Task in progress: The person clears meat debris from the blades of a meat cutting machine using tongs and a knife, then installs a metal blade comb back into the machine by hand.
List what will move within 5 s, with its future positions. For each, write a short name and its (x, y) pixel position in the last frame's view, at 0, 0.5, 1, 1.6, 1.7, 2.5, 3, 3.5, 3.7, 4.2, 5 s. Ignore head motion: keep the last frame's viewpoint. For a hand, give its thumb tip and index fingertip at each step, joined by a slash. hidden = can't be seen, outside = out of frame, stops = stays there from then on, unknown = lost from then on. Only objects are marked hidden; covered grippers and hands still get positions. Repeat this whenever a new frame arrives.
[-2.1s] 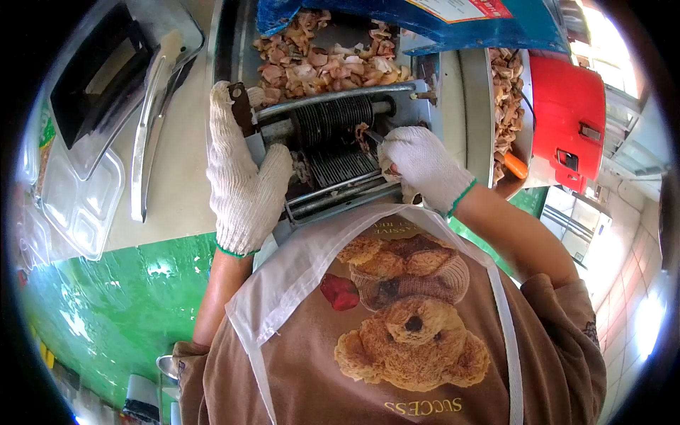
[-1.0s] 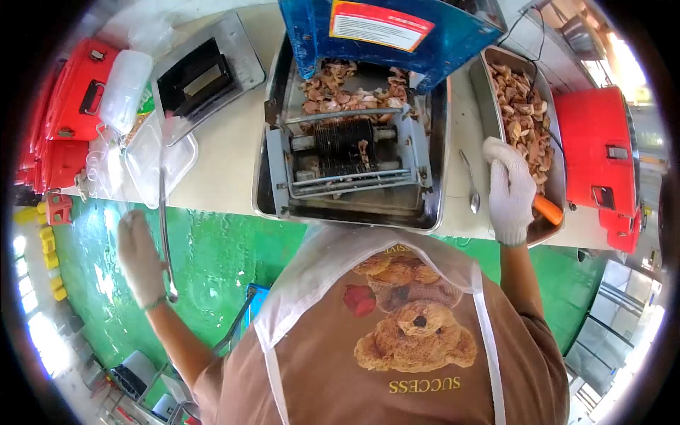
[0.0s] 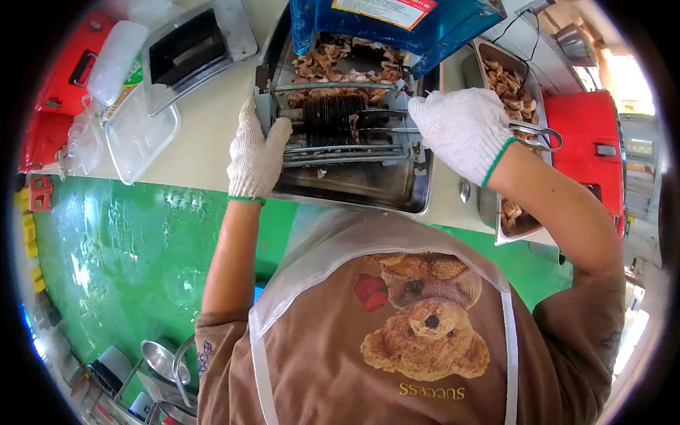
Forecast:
long metal tongs: (457, 124) (429, 128) (430, 132) (425, 126) (425, 134) (400, 50) (470, 164) (461, 133) (461, 133) hidden hidden
left hand: (282, 119)/(249, 103) (278, 123)/(251, 103) (280, 124)/(254, 102) (277, 126)/(254, 104) (276, 127)/(254, 106) (277, 128)/(254, 103) (216, 123)/(196, 112) (306, 339)/(297, 338) (329, 343)/(324, 340) (289, 342)/(290, 339) (150, 325)/(153, 327)
right hand: (434, 124)/(439, 113) (424, 127)/(423, 117) (441, 138)/(433, 123) (423, 131)/(433, 127) (418, 142)/(430, 137) (373, 58)/(393, 77) (458, 159)/(466, 155) (474, 123)/(481, 106) (467, 129)/(462, 99) (181, 270)/(171, 268) (65, 261)/(65, 260)

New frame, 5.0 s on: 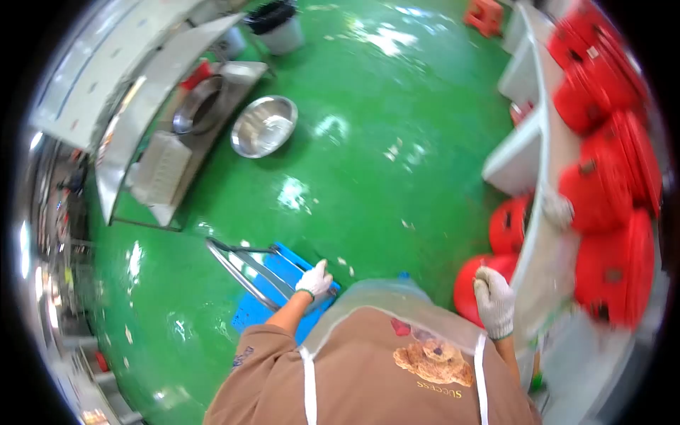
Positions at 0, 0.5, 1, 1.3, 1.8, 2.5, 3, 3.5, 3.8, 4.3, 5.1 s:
left hand: (328, 276)/(323, 263) (322, 219)/(318, 221) (323, 87)/(321, 92) (294, 135)/(294, 142) (254, 184)/(259, 191) (202, 268)/(207, 270) (140, 288)/(142, 289) (125, 283)/(127, 283) (119, 284)/(120, 286) (100, 217)/(102, 218) (95, 154)/(95, 151)
right hand: (480, 282)/(481, 274) (441, 146)/(440, 146) (432, 73)/(433, 74) (381, 31)/(382, 33) (283, 91)/(288, 91) (143, 192)/(147, 192) (112, 194)/(112, 192) (100, 201)/(101, 201) (99, 199)/(100, 199) (100, 189)/(100, 189) (106, 179)/(105, 178)

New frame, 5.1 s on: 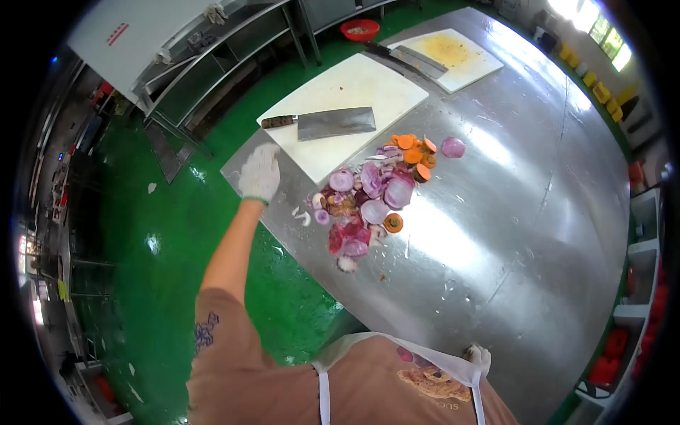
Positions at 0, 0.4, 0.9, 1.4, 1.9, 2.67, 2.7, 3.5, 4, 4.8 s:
cleaver with dark handle: (327, 123) (331, 123) (375, 106) outside outside hidden hidden hidden hidden hidden
left hand: (272, 161)/(275, 150) (281, 125)/(281, 119) (353, 176)/(356, 175) outside outside outside outside unknown
right hand: (468, 354)/(470, 351) (462, 338)/(465, 334) (450, 321)/(451, 317) outside outside outside outside unknown

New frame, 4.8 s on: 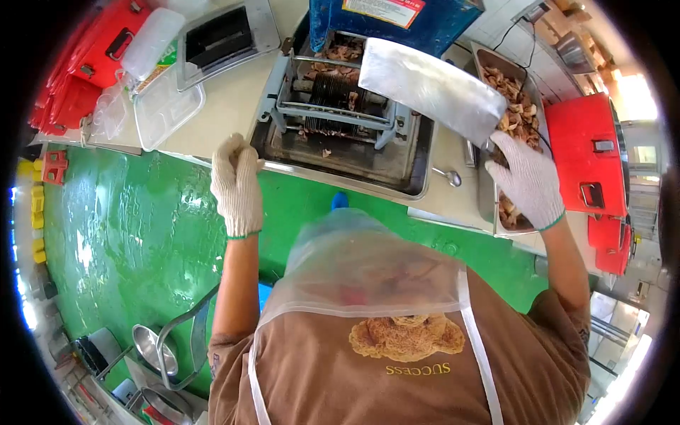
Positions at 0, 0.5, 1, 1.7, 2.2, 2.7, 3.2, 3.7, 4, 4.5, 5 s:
cleaver with dark handle: (438, 93) (408, 102) (383, 135) (376, 143) (378, 140) (377, 140) (374, 144) (371, 148) (370, 150) (393, 140) (379, 134)
left hand: (247, 150)/(239, 137) (259, 75)/(259, 69) (290, 58)/(284, 48) (296, 55)/(287, 40) (300, 56)/(300, 39) (298, 54)/(301, 39) (301, 53)/(302, 40) (303, 51)/(301, 41) (302, 47)/(300, 38) (299, 45)/(293, 37) (297, 50)/(292, 41)
right hand: (495, 168)/(497, 143) (483, 132)/(479, 113) (453, 167)/(451, 142) (435, 184)/(437, 161) (443, 172)/(443, 153) (445, 180)/(441, 157) (436, 182)/(437, 162) (429, 192)/(431, 170) (423, 197)/(427, 177) (415, 209)/(426, 185) (434, 196)/(443, 170)

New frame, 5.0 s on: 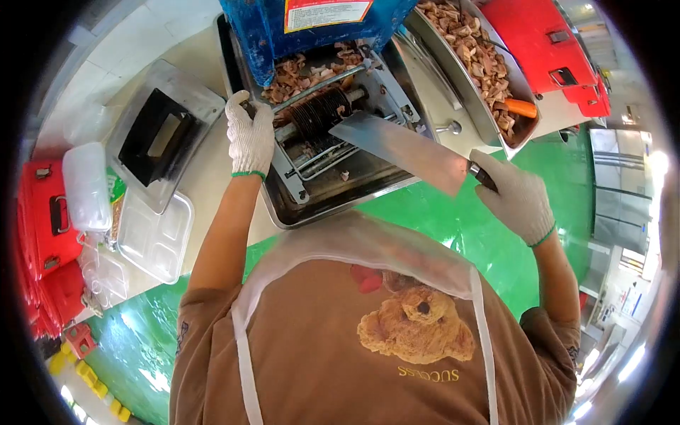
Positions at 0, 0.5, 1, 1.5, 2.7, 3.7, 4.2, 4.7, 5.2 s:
cleaver with dark handle: (408, 152) (389, 149) (372, 135) (399, 145) (396, 148) (415, 102) (392, 93) (386, 87) (387, 85)
left hand: (263, 104)/(244, 95) (264, 106)/(248, 94) (256, 102)/(248, 95) (261, 107)/(249, 97) (261, 105)/(249, 96) (254, 99)/(246, 86) (247, 93)/(236, 87) (243, 93)/(241, 87) (240, 93)/(241, 87)
right hand: (484, 188)/(479, 162) (467, 165)/(453, 140) (438, 173)/(435, 146) (471, 178)/(464, 152) (468, 162)/(460, 142) (473, 142)/(486, 136) (456, 112)/(468, 110) (459, 95)/(463, 91) (458, 92)/(459, 83)

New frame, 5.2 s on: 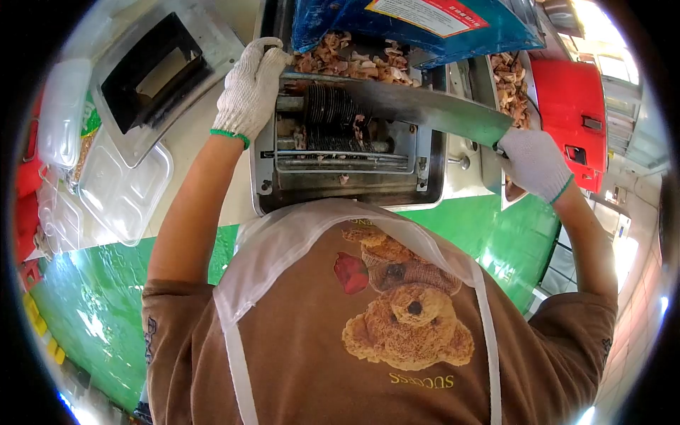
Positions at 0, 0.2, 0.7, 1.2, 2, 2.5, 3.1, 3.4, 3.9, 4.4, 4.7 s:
cleaver with dark handle: (437, 112) (443, 87) (438, 108) (444, 103) (445, 89) (438, 118) (437, 118) (438, 116) (441, 114) (438, 129) (441, 133)
right hand: (503, 152)/(507, 144) (504, 148)/(511, 141) (507, 153)/(511, 144) (510, 154)/(517, 147) (515, 150)/(514, 143) (508, 159)/(517, 151) (512, 159)/(515, 152) (513, 159)/(516, 150) (509, 158)/(515, 156) (509, 174)/(513, 172) (493, 194)/(497, 190)

